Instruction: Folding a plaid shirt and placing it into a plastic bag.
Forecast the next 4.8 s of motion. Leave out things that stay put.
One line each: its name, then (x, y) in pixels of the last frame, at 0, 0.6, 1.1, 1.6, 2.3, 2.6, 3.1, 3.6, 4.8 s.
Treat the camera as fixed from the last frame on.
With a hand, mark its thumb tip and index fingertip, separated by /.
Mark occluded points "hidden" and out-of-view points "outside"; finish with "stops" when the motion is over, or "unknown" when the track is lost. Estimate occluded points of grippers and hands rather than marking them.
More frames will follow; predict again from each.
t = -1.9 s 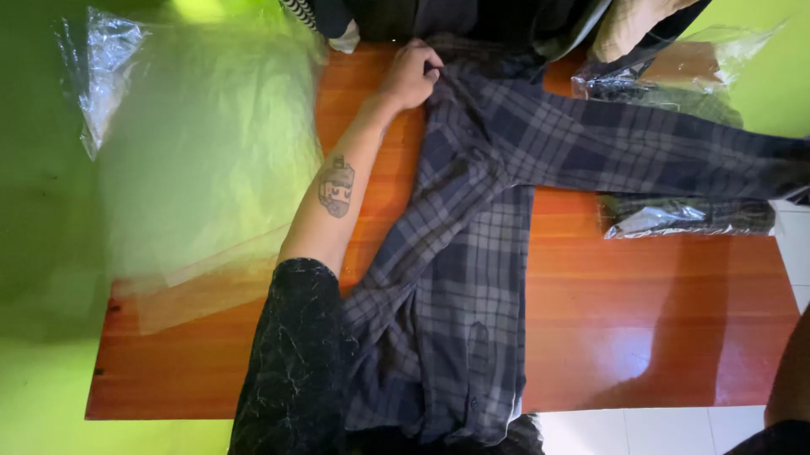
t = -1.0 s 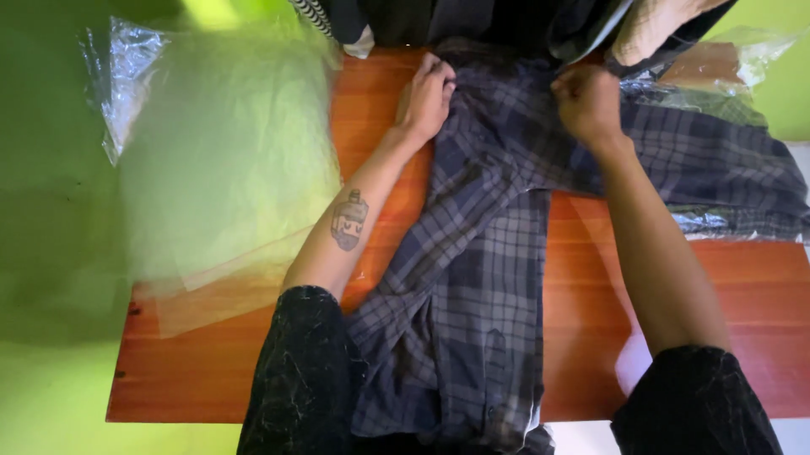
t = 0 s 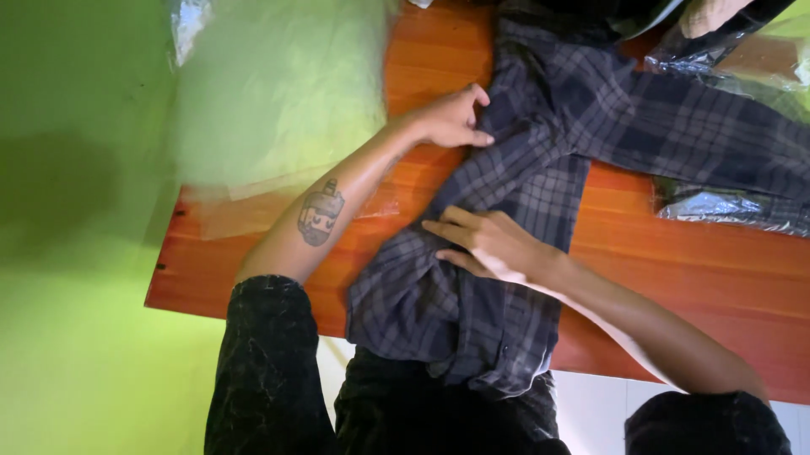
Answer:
left hand: (488, 142)/(485, 102) (485, 143)/(483, 104) (485, 131)/(472, 92) (486, 120)/(465, 86) (491, 131)/(461, 90) (533, 115)/(539, 68) (505, 73)/(494, 54) (497, 84)/(482, 76) (476, 90)/(471, 64)
right hand: (440, 257)/(427, 226) (508, 307)/(495, 290) (526, 359)/(511, 355) (557, 296)/(543, 278) (503, 318)/(507, 268) (500, 362)/(490, 326) (583, 364)/(566, 349) (530, 27)/(542, 8) outside

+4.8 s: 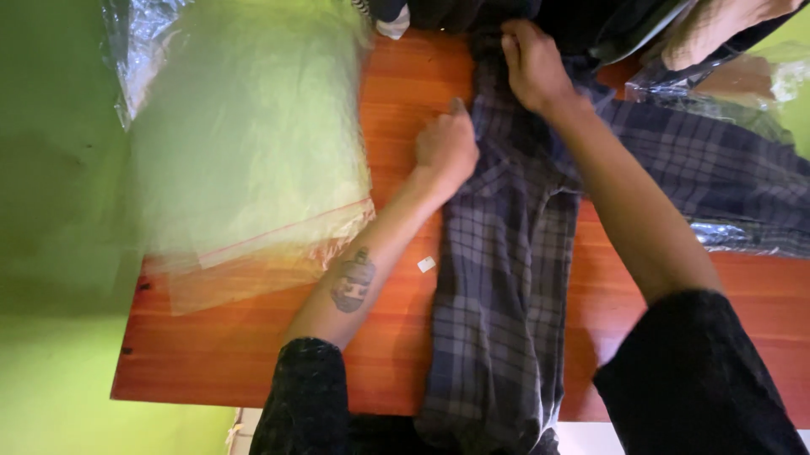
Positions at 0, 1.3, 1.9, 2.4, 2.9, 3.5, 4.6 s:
dark grey plaid shirt: (509, 240) (497, 239) (492, 234) (500, 247) (498, 248) (514, 257) (511, 247)
left hand: (461, 131)/(453, 106) (525, 112)/(512, 62) (517, 109)/(495, 58) (500, 96)/(504, 58) (506, 95)/(509, 50) (491, 79)/(495, 59) (498, 110)/(484, 93)
right hand: (507, 35)/(510, 24) outside unknown

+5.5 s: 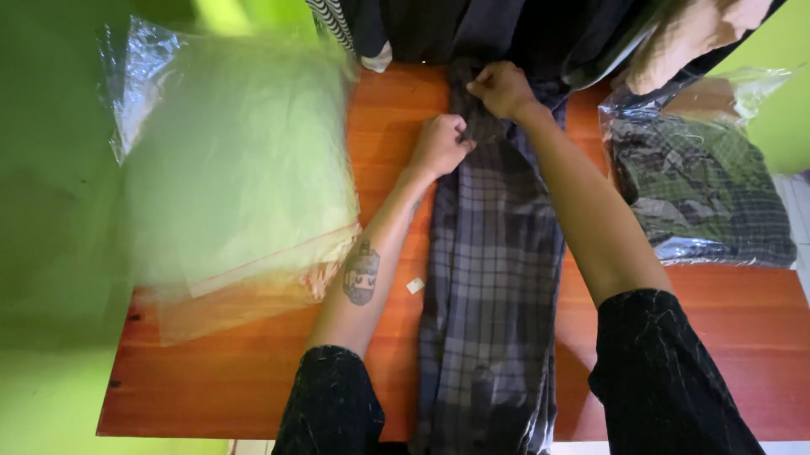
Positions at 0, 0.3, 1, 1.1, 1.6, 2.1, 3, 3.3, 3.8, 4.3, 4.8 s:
dark grey plaid shirt: (494, 253) (497, 253) (492, 254) (492, 255) (505, 257) (497, 255) (490, 233) (485, 238) (494, 264) (498, 265) (494, 214)
left hand: (476, 143)/(464, 134) (472, 143)/(459, 117) (480, 150)/(455, 99) (471, 125)/(451, 87) (495, 103)/(491, 99) (483, 141)/(449, 117) (454, 134)/(439, 121) (446, 129)/(431, 118) (423, 322)/(479, 308) (449, 388)/(494, 335) (462, 238)/(462, 242)
right hand: (470, 88)/(479, 87) (482, 77)/(490, 78) (501, 111)/(494, 109) (509, 112)/(507, 109) (533, 167)/(538, 161) (558, 163)/(588, 142) (535, 142)/(569, 116) (523, 155)/(549, 123) (580, 376)/(539, 342) (552, 357)/(534, 328) (555, 251)/(542, 265)

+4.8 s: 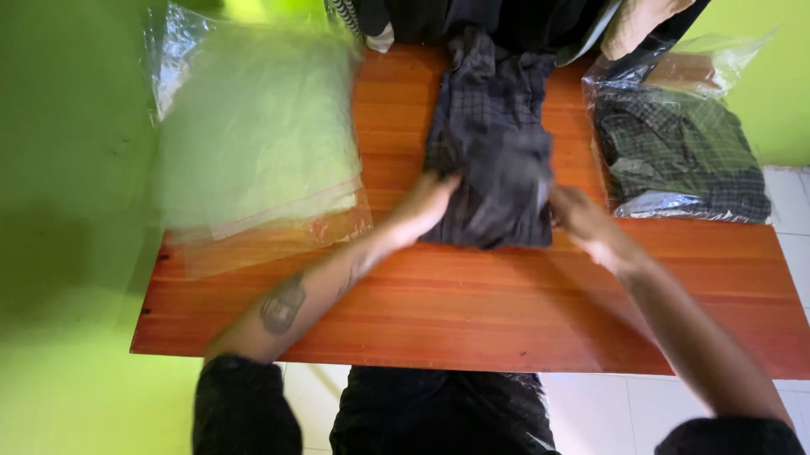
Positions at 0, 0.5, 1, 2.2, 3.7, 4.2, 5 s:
dark grey plaid shirt: (491, 158) (495, 154) (486, 157) (480, 194) (480, 203) stops
left hand: (459, 178)/(461, 185) (458, 173)/(441, 141) (417, 198)/(462, 171) (453, 147)/(440, 137) (483, 156)/(479, 125) (487, 157)/(471, 119) (489, 164)/(473, 125)
right hand: (549, 194)/(538, 211) (525, 183)/(544, 162) (543, 211)/(511, 180) (541, 155)/(526, 172) (495, 165)/(513, 132) (513, 158)/(532, 132) (508, 166)/(528, 138)

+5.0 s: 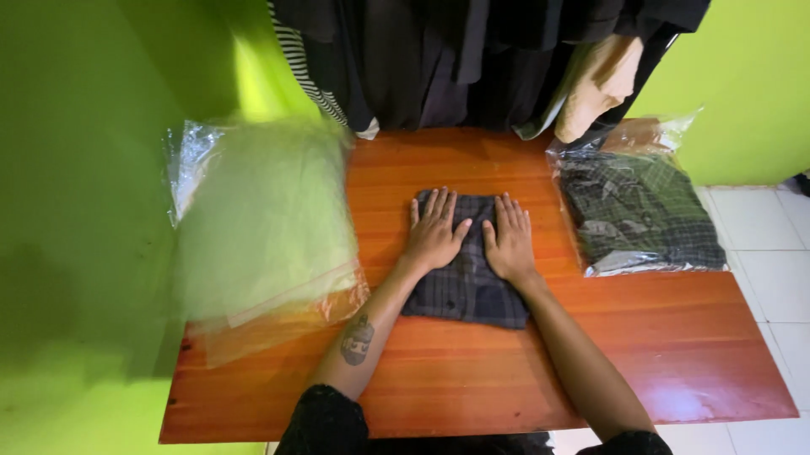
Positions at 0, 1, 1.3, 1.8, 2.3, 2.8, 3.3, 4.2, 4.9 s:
dark grey plaid shirt: (470, 260) (472, 258) (474, 244) (465, 243) (468, 253) (527, 187) (473, 256) (458, 283) (442, 285)
left hand: (469, 223)/(451, 191) (442, 200)/(443, 192) (442, 190)/(436, 171) (459, 206)/(443, 174) (443, 200)/(430, 172) (465, 155)/(461, 132) (397, 219)/(392, 208) (402, 232)/(370, 222) (403, 228)/(398, 215)
right hand: (486, 223)/(501, 197) (512, 212)/(519, 201) (511, 197)/(524, 187) (486, 203)/(495, 178) (506, 214)/(520, 215) (549, 196)/(571, 175) (427, 312)/(425, 288) (491, 226)/(493, 201) (495, 240)/(488, 220)

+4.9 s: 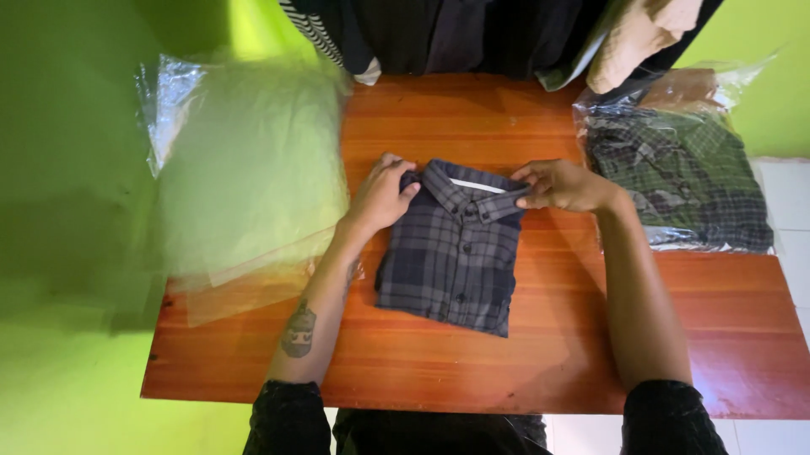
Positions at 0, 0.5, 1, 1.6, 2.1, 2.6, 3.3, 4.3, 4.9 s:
left hand: (417, 186)/(413, 171) (420, 189)/(420, 169) (435, 169)/(424, 158) (409, 166)/(415, 157) (418, 210)/(425, 189) (427, 187)/(421, 172) (421, 175)/(418, 159) (445, 179)/(437, 145) (451, 190)/(440, 154)
right hand: (518, 206)/(513, 182) (511, 191)/(506, 186) (502, 169)/(506, 167) (499, 192)/(503, 179) (502, 251)/(492, 234) (492, 188)/(498, 175) (507, 167)/(517, 155) (515, 158)/(509, 132) (482, 184)/(476, 159)

